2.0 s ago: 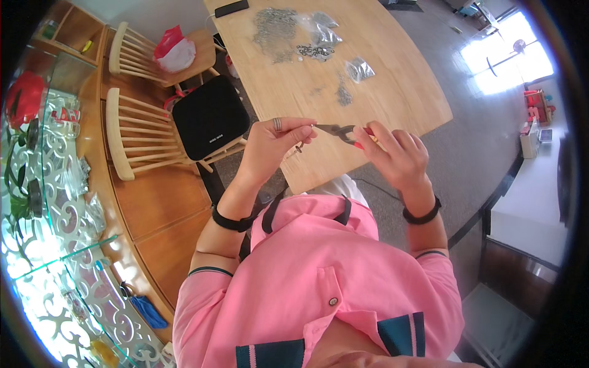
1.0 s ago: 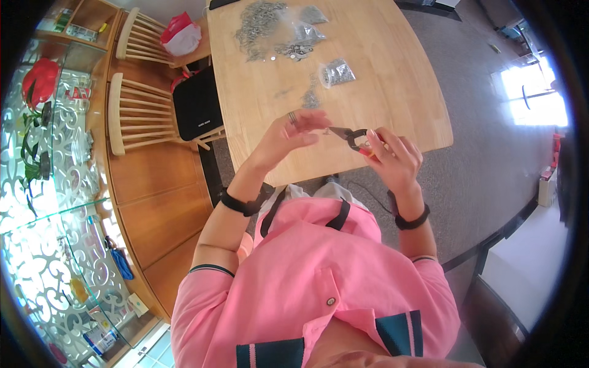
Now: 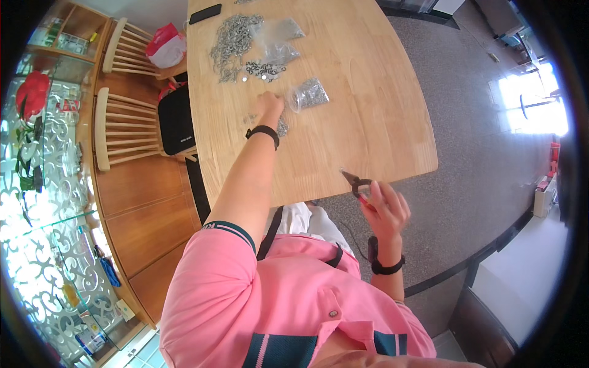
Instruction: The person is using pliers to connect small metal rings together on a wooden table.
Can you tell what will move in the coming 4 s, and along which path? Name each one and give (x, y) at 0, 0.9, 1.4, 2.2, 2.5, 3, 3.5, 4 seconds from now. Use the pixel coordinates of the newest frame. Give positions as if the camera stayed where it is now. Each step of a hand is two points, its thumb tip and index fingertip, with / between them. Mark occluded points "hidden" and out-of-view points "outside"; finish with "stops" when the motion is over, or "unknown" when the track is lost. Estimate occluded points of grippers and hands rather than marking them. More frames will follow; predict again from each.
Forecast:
red-handled pliers: (360, 186) (245, 191) (198, 200) (188, 196) (189, 194) (193, 195) (189, 199) (194, 198)
small metal chain piece with rings: (339, 172) (210, 187) (170, 194) (159, 192) (165, 190) (171, 189) (173, 194) (177, 194)
left hand: (279, 95)/(274, 98) (203, 184)/(202, 177) (164, 196)/(159, 183) (157, 196)/(149, 187) (162, 191)/(157, 184) (183, 196)/(167, 175) (184, 191)/(167, 180) (185, 190)/(168, 180)
right hand: (365, 195)/(371, 183) (268, 203)/(247, 184) (219, 213)/(195, 194) (212, 210)/(182, 188) (212, 206)/(186, 189) (222, 202)/(188, 192) (214, 208)/(185, 196) (218, 211)/(193, 193)

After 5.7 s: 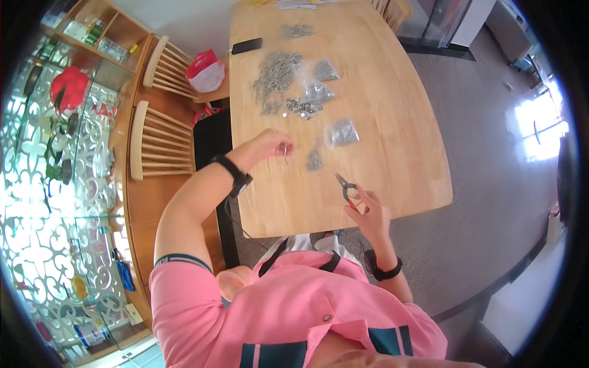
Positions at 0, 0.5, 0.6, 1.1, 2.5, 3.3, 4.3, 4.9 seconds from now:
red-handled pliers: (349, 190) (356, 204) (347, 203) (318, 200) (303, 164) (269, 202) (299, 247) (327, 244)
left hand: (290, 137)/(293, 139) (274, 52)/(276, 53) (275, 80)/(275, 82) (275, 120)/(271, 120) (228, 188)/(230, 185) (249, 186)/(253, 185) (280, 252)/(280, 248) (284, 240)/(287, 226)
right hand: (348, 208)/(357, 187) (351, 221)/(366, 203) (343, 221)/(357, 202) (314, 217)/(327, 197) (297, 171)/(306, 177) (278, 214)/(274, 197) (321, 251)/(309, 245) (343, 253)/(336, 243)

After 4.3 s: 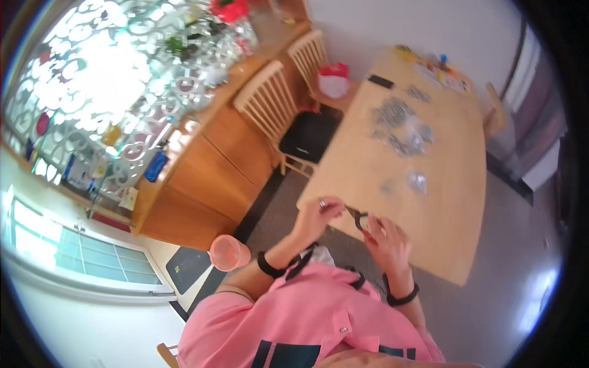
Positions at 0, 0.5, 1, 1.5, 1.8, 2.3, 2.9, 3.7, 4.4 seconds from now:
red-handled pliers: (360, 219) (390, 221) (362, 197) (347, 181) (347, 177) (355, 175) (365, 178) (378, 183) (381, 222)
small metal chain piece with rings: hidden (374, 198) (347, 177) (332, 162) (334, 160) (342, 162) (354, 169) (362, 172) (373, 205)
left hand: (343, 215)/(345, 212) (364, 197)/(371, 189) (341, 175)/(347, 172) (327, 161)/(332, 159) (330, 158)/(336, 160) (340, 160)/(343, 166) (351, 164)/(353, 170) (359, 171)/(361, 175) (358, 184)/(357, 185)
right hand: (371, 235)/(372, 219) (392, 239)/(401, 217) (364, 216)/(371, 193) (347, 200)/(353, 177) (359, 195)/(355, 172) (370, 189)/(362, 170) unknown

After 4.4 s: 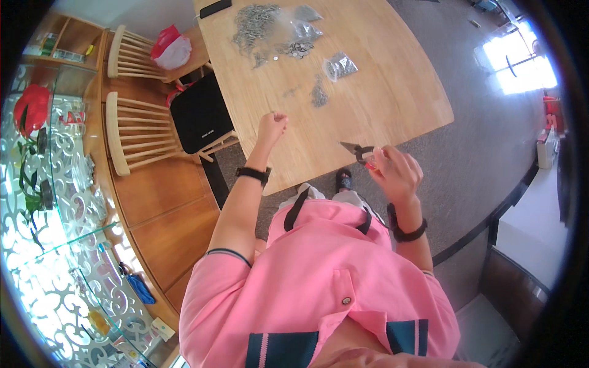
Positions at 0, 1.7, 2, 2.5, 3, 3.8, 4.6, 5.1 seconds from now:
red-handled pliers: (363, 153) (351, 136) (324, 142) (320, 147) (321, 146) (316, 144) (315, 148) (310, 152)
small metal chain piece with rings: (339, 144) (321, 123) (293, 145) (288, 142) (292, 143) (283, 142) (284, 144) (277, 147)
left hand: (289, 119)/(288, 119) (293, 104)/(297, 96) (273, 123)/(276, 112) (270, 135)/(271, 123) (269, 135)/(271, 124) (284, 146)/(280, 128) (291, 145)/(278, 133) (287, 150)/(273, 139)
right hand: (374, 163)/(374, 151) (360, 156)/(359, 133) (341, 159)/(332, 131) (337, 164)/(327, 133) (337, 167)/(327, 136) (340, 154)/(324, 135) (338, 162)/(324, 139) (333, 166)/(320, 143)

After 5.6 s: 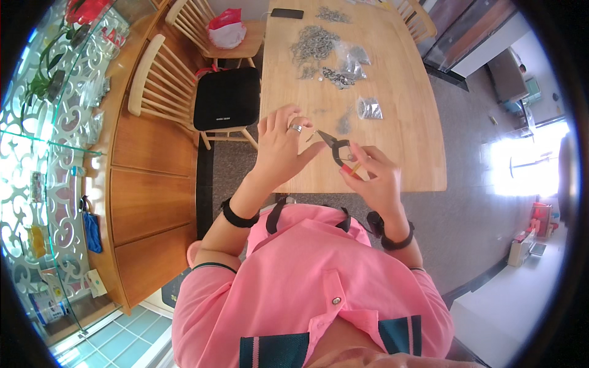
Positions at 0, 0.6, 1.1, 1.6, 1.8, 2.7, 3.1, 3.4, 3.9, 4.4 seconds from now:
red-handled pliers: (340, 149) (349, 151) (340, 158) (339, 164) (354, 160) (342, 137) (337, 126) (325, 127) (317, 126) (316, 125)
small metal chain piece with rings: (311, 136) (330, 137) (319, 142) (315, 140) (306, 140) (268, 141) (264, 161) (259, 159) (258, 165) (256, 166)
left hand: (314, 143)/(307, 129) (308, 141)/(306, 138) (309, 151)/(312, 145) (303, 134)/(306, 131) (296, 130)/(298, 126) (263, 145)/(266, 141) (255, 157)/(255, 154) (249, 165)/(249, 162) (251, 170)/(249, 166) (254, 169)/(250, 163)
right hand: (347, 169)/(350, 141) (353, 172)/(360, 146) (343, 178)/(351, 153) (346, 182)/(351, 159) (355, 176)/(362, 159) (348, 147)/(350, 135) (340, 135)/(343, 120) (326, 135)/(330, 125) (317, 132)/(326, 134) (318, 133)/(323, 127)

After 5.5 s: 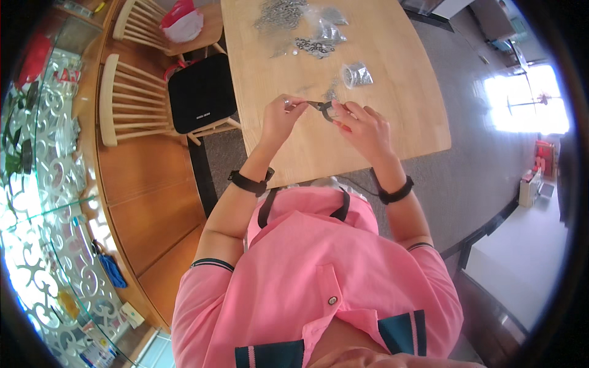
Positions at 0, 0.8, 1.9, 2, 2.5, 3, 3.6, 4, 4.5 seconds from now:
red-handled pliers: (327, 109) (322, 108) (324, 118) (322, 116) (317, 115) (301, 121) (331, 116) (325, 121) (309, 116)
small metal chain piece with rings: (305, 102) hidden hidden hidden (288, 99) (264, 108) (286, 113) (283, 110) hidden
left hand: (304, 105)/(302, 102) (304, 98)/(302, 99) (302, 107)/(301, 109) (302, 106)/(302, 106) (287, 104)/(287, 101) (268, 115)/(266, 111) (279, 119)/(277, 110) (278, 118)/(274, 111) (261, 116)/(259, 110)
right hand: (343, 123)/(335, 104) (329, 124)/(331, 102) (331, 134)/(334, 114) (329, 134)/(331, 112) (331, 132)/(329, 108) (323, 135)/(314, 111) (346, 131)/(342, 106) (344, 136)/(339, 111) (324, 138)/(325, 111)

